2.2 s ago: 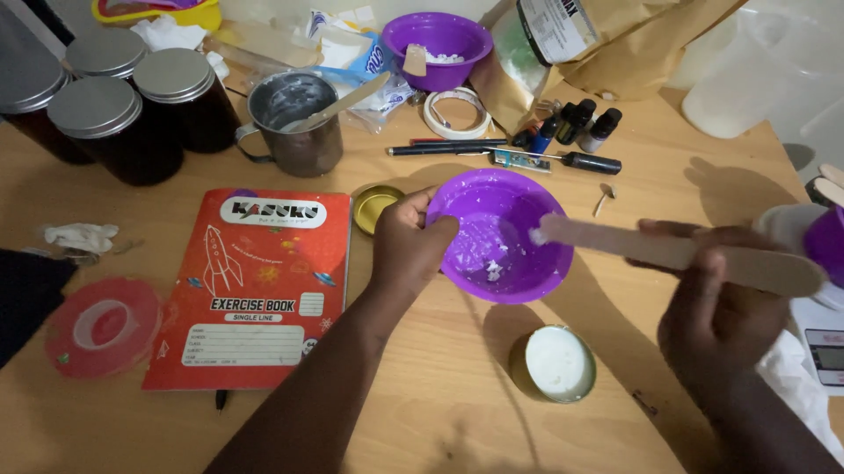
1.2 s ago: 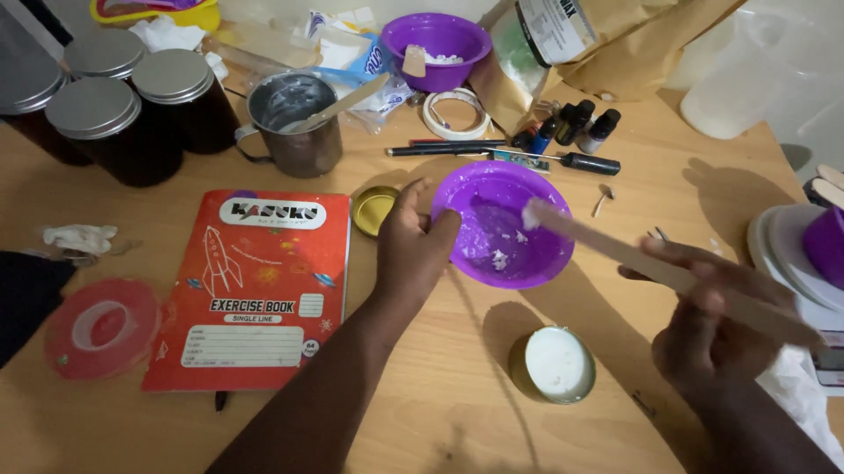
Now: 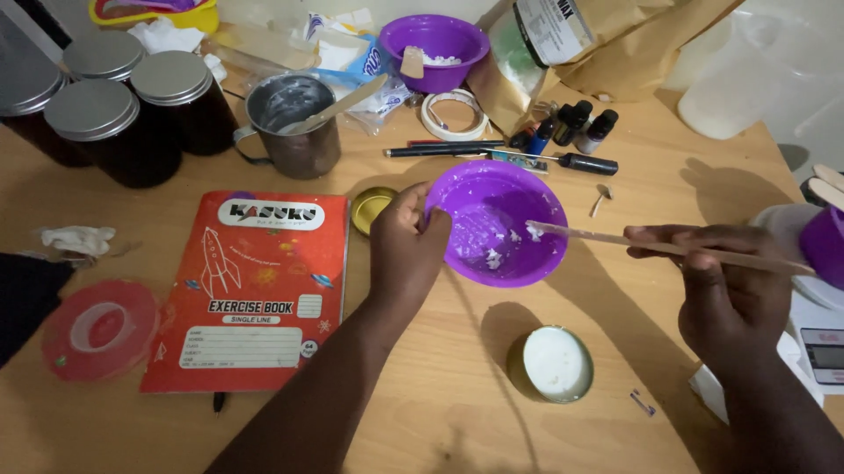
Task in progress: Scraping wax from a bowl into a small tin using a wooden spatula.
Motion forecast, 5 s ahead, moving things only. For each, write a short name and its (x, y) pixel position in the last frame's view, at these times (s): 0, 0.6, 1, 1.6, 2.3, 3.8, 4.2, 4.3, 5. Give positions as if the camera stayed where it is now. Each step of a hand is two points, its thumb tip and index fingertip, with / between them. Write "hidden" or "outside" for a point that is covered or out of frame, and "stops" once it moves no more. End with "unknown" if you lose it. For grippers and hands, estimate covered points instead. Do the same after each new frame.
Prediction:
wooden spatula: (670, 248) (649, 243) (641, 251) (599, 271) (646, 223) (624, 235) (627, 238) (636, 239) (680, 260)
purple plastic bowl with wax residue: (496, 224) (503, 229) (507, 233) (513, 240) (511, 238) (518, 223) stops
left hand: (439, 211)/(439, 184) (446, 216)/(446, 184) (451, 219)/(457, 187) (456, 224)/(465, 189) (455, 223)/(457, 191) unknown
right hand: (702, 252)/(685, 245) (689, 247)/(679, 238) (664, 256)/(645, 247) (598, 310)/(587, 295) (680, 215)/(659, 232) (687, 208)/(657, 224) (690, 207)/(663, 224) (682, 218)/(659, 225) (758, 212)/(740, 220)

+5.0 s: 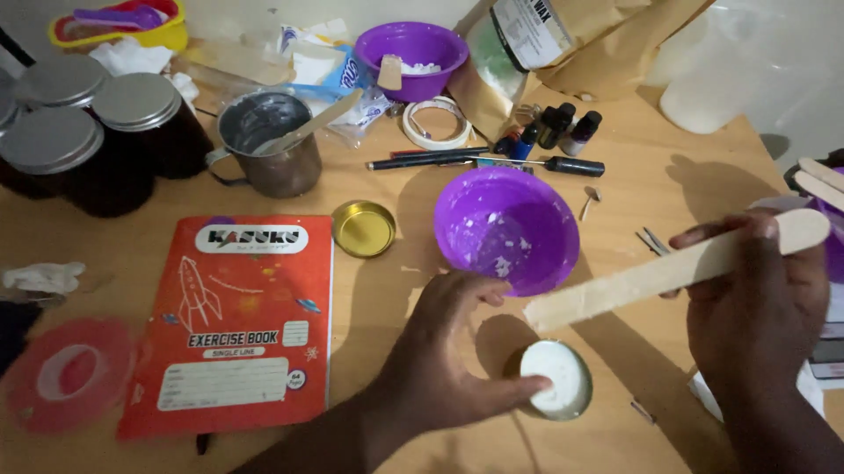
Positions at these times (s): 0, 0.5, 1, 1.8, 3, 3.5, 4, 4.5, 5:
wooden spatula: (678, 270) (693, 314) (701, 324) (695, 315) (676, 290) (651, 288) (639, 279) (657, 295) (645, 286)
small gold tin of white wax: (553, 379) (561, 383) (556, 397) (552, 391) (555, 389) (549, 371) (522, 320) (526, 330) (528, 331)
left hand: (540, 381)/(511, 295) (585, 437)/(528, 328) (552, 459)/(570, 360) (545, 452)/(560, 366) (549, 454)/(560, 365) (551, 436)/(549, 360) (539, 371)/(519, 292) (540, 377)/(526, 302) (540, 380)/(532, 306)
right hand: (755, 219)/(737, 227) (705, 294)/(689, 274) (736, 288)/(774, 241) (702, 288)/(754, 248) (749, 220)/(724, 225) (727, 227)/(706, 225) (720, 247)/(709, 229) (698, 280)/(702, 264) (669, 298)/(676, 237)

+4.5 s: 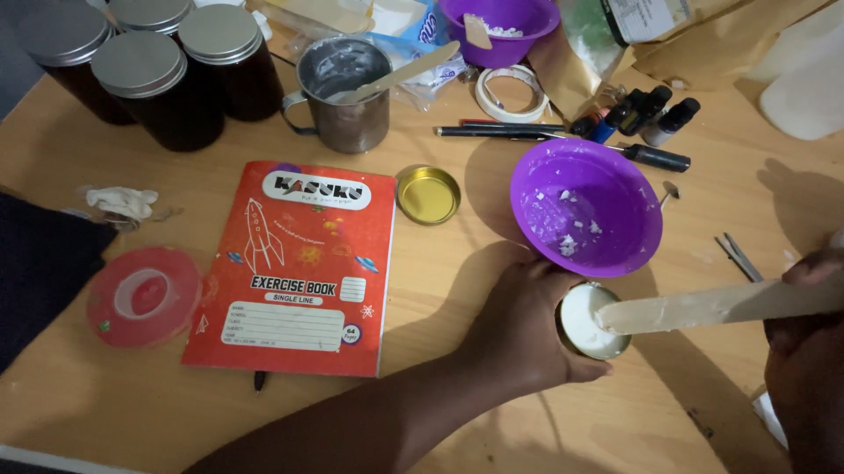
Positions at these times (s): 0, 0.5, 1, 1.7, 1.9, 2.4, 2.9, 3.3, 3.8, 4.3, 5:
wooden spatula: (732, 304) (731, 292) (668, 289) (676, 294) (694, 292) (701, 294) (743, 289) (747, 305) (753, 288) (741, 280) (700, 281)
small gold tin of white wax: (593, 320) (595, 322) (566, 331) (559, 333) (554, 325) (552, 326) (568, 327) stops
left hand: (607, 370)/(600, 291) (604, 373)/(606, 297) (571, 389)/(576, 303) (552, 389)/(559, 321) (546, 382)/(572, 302) (541, 387)/(566, 288) (562, 385)/(564, 311) (564, 387)/(562, 307) (567, 388)/(564, 317) (563, 387)/(573, 292) (569, 388)/(567, 310)
right hand: (785, 295)/(794, 278) (757, 308)/(780, 244) (721, 247)/(700, 253) (746, 258)/(708, 249) (758, 263)/(756, 243) (795, 263)/(770, 247) outside outside/(812, 305) outside (827, 235)/(825, 232) (770, 243)/(778, 244)

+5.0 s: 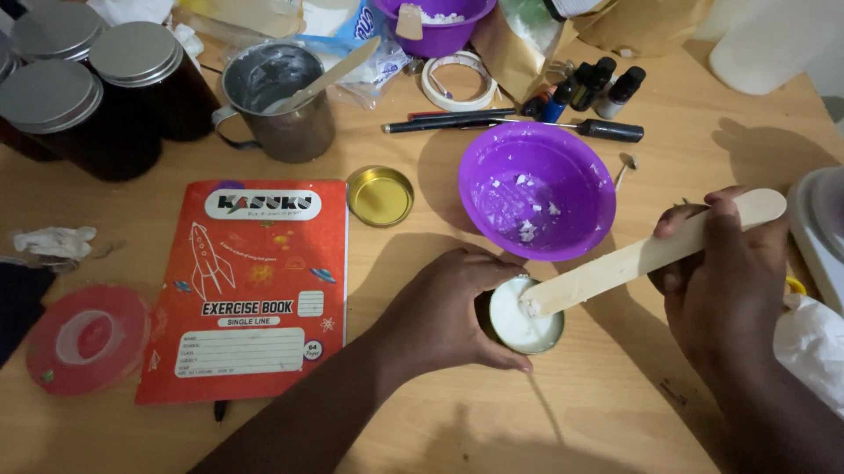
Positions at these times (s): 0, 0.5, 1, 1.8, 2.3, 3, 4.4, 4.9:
wooden spatula: (653, 253) (641, 257) (632, 261) (619, 265) (606, 268) (706, 266) (667, 251) (653, 255)
left hand: (530, 378)/(523, 299) (528, 378)/(531, 290) (526, 377)/(530, 283) (528, 377)/(530, 290) (527, 380)/(529, 283) (528, 378)/(532, 285) (528, 380)/(532, 276) (531, 381)/(536, 276)
right hand: (714, 208)/(722, 208) (706, 213)/(703, 211) (692, 214)/(692, 214) (684, 215)/(680, 216) (669, 220)/(664, 224) (819, 210)/(810, 195) (730, 192)/(728, 192) (713, 202)/(713, 202)

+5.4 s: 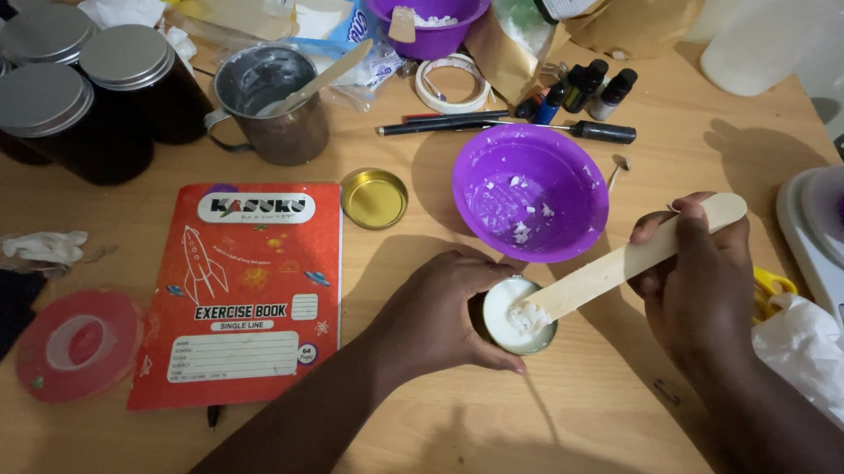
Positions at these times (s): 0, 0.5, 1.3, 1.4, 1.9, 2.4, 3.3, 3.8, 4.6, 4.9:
wooden spatula: (633, 259) (628, 261) (630, 263) (658, 257) (692, 270) (670, 257) (624, 259) (659, 263) (689, 299) (689, 282)
left hand: (522, 381)/(530, 275) (521, 383)/(530, 276) (520, 377)/(524, 279) (522, 377)/(525, 292) (522, 381)/(525, 290) (521, 378)/(524, 286) (524, 380)/(519, 298) (522, 377)/(521, 305) (522, 377)/(529, 275) (524, 380)/(531, 279)
right hand: (690, 207)/(683, 208) (684, 210)/(680, 212) (683, 218)/(683, 218) (704, 218)/(717, 211) (797, 227)/(786, 224) (744, 206)/(756, 215) (687, 214)/(683, 216) (714, 215)/(710, 217) (814, 275)/(732, 302) (774, 260)/(787, 250)

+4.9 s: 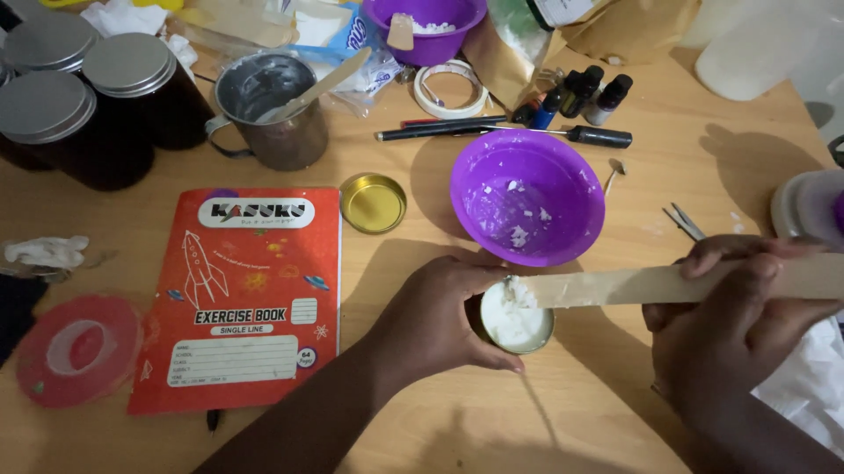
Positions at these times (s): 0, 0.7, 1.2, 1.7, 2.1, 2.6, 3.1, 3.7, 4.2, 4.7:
wooden spatula: (683, 283) (641, 265) (607, 264) (690, 281) (691, 284) (688, 278) (664, 266) (690, 271) (693, 281) (694, 269)
left hand: (522, 381)/(528, 281) (523, 378)/(521, 300) (523, 378)/(523, 306) (513, 380)/(517, 274) (512, 373)/(518, 267) (516, 371)/(510, 289) (516, 374)/(504, 298) (499, 350)/(514, 288) (512, 364)/(510, 274) (513, 368)/(507, 272)
right hand: (765, 261)/(778, 251) (718, 226)/(716, 227) (680, 217)/(665, 216) (773, 245)/(760, 252) (795, 250)/(783, 251) (768, 247)/(780, 239) (731, 226)/(734, 231) (774, 223)/(779, 230) (805, 238)/(734, 266) (769, 230)/(771, 230)

